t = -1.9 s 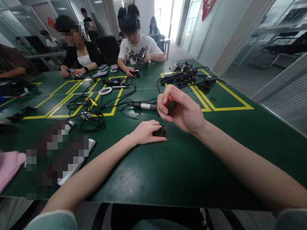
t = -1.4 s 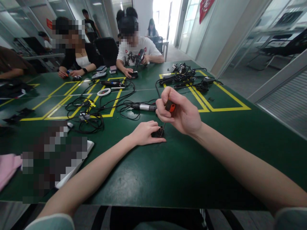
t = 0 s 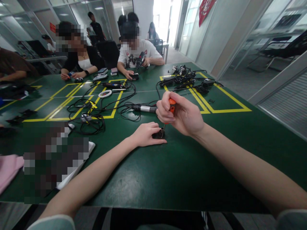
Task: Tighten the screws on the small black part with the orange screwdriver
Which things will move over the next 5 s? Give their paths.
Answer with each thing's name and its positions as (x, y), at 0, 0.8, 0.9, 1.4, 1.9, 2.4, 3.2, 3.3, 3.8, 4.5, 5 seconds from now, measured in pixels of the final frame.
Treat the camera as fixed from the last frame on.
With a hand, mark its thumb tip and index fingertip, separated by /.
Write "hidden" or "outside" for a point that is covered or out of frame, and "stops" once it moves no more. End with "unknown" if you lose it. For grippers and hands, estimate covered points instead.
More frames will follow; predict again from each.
right hand: (167, 91)/(169, 110) (169, 94)/(170, 108) (168, 94)/(170, 107) (168, 94)/(168, 107) (170, 95)/(169, 109) (168, 93)/(166, 109) (167, 86)/(168, 112) (170, 83)/(169, 113) (169, 86)/(169, 114) (171, 91)/(167, 111) (173, 87)/(166, 113)

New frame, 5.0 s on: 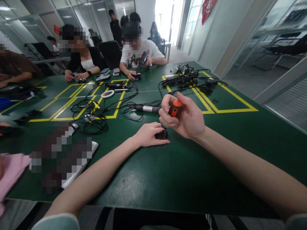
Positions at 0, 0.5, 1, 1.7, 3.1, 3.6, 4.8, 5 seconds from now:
right hand: (177, 86)/(169, 113) (172, 88)/(173, 115) (171, 89)/(171, 111) (172, 87)/(170, 112) (175, 92)/(169, 107) (180, 95)/(174, 115) (175, 94)/(170, 110) (171, 90)/(173, 115)

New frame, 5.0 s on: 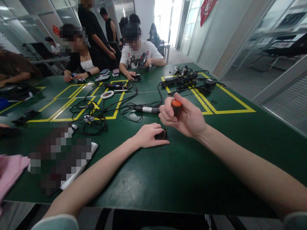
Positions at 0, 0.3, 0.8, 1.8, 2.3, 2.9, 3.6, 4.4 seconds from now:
left hand: (169, 144)/(161, 137) (170, 144)/(159, 138) (169, 143)/(165, 134) (169, 143)/(159, 138) (162, 144)/(165, 136) (159, 135)/(164, 135) stops
right hand: (171, 91)/(173, 115) (176, 96)/(171, 112) (173, 91)/(171, 119) (177, 96)/(170, 112) (178, 88)/(170, 110) (179, 86)/(168, 111) (174, 97)/(167, 112) (173, 91)/(166, 115)

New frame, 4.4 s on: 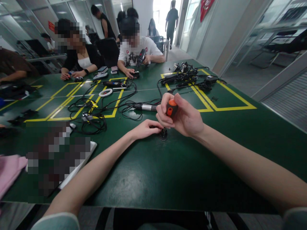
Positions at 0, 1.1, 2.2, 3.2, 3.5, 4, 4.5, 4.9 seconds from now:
left hand: (161, 132)/(165, 131) (161, 132)/(165, 132) (160, 130)/(164, 132) (161, 130)/(163, 132) (163, 126)/(161, 133) stops
right hand: (174, 88)/(166, 112) (175, 93)/(170, 111) (174, 96)/(171, 108) (176, 84)/(175, 115) (174, 95)/(172, 110) (171, 95)/(170, 117) (174, 95)/(170, 111) (180, 89)/(170, 110)

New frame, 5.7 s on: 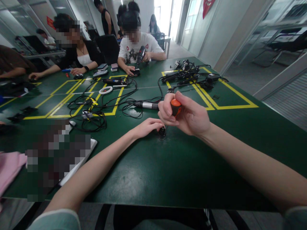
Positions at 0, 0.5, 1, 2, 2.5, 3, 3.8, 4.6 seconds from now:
orange and black screwdriver: (173, 111) (173, 111) (175, 110) (175, 110) (176, 111) (172, 109) (176, 108) (176, 104)
left hand: (164, 125)/(163, 131) (164, 124)/(162, 131) (165, 141)/(164, 133) (164, 142)/(164, 134) (165, 143)/(167, 135) (165, 142)/(168, 136) (167, 143)/(170, 135) (167, 141)/(171, 134)
right hand: (175, 85)/(172, 114) (175, 91)/(171, 112) (177, 87)/(172, 107) (180, 88)/(172, 107) (180, 79)/(173, 114) (172, 87)/(168, 112) (181, 80)/(175, 112) (189, 75)/(170, 102)

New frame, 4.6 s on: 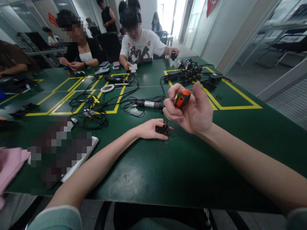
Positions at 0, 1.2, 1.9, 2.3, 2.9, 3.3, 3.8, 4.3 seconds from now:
orange and black screwdriver: (180, 103) (187, 97) (178, 105) (178, 105) (180, 105) stops
left hand: (168, 141)/(173, 133) (170, 135)/(167, 129) (171, 139)/(160, 130) (170, 139)/(161, 130) (170, 139)/(170, 133) stops
right hand: (196, 73)/(174, 101) (209, 61)/(187, 90) (183, 80)/(173, 99) (183, 78)/(175, 106) (191, 73)/(176, 104) (186, 78)/(174, 108) (187, 76)/(177, 110) (182, 79)/(178, 112)

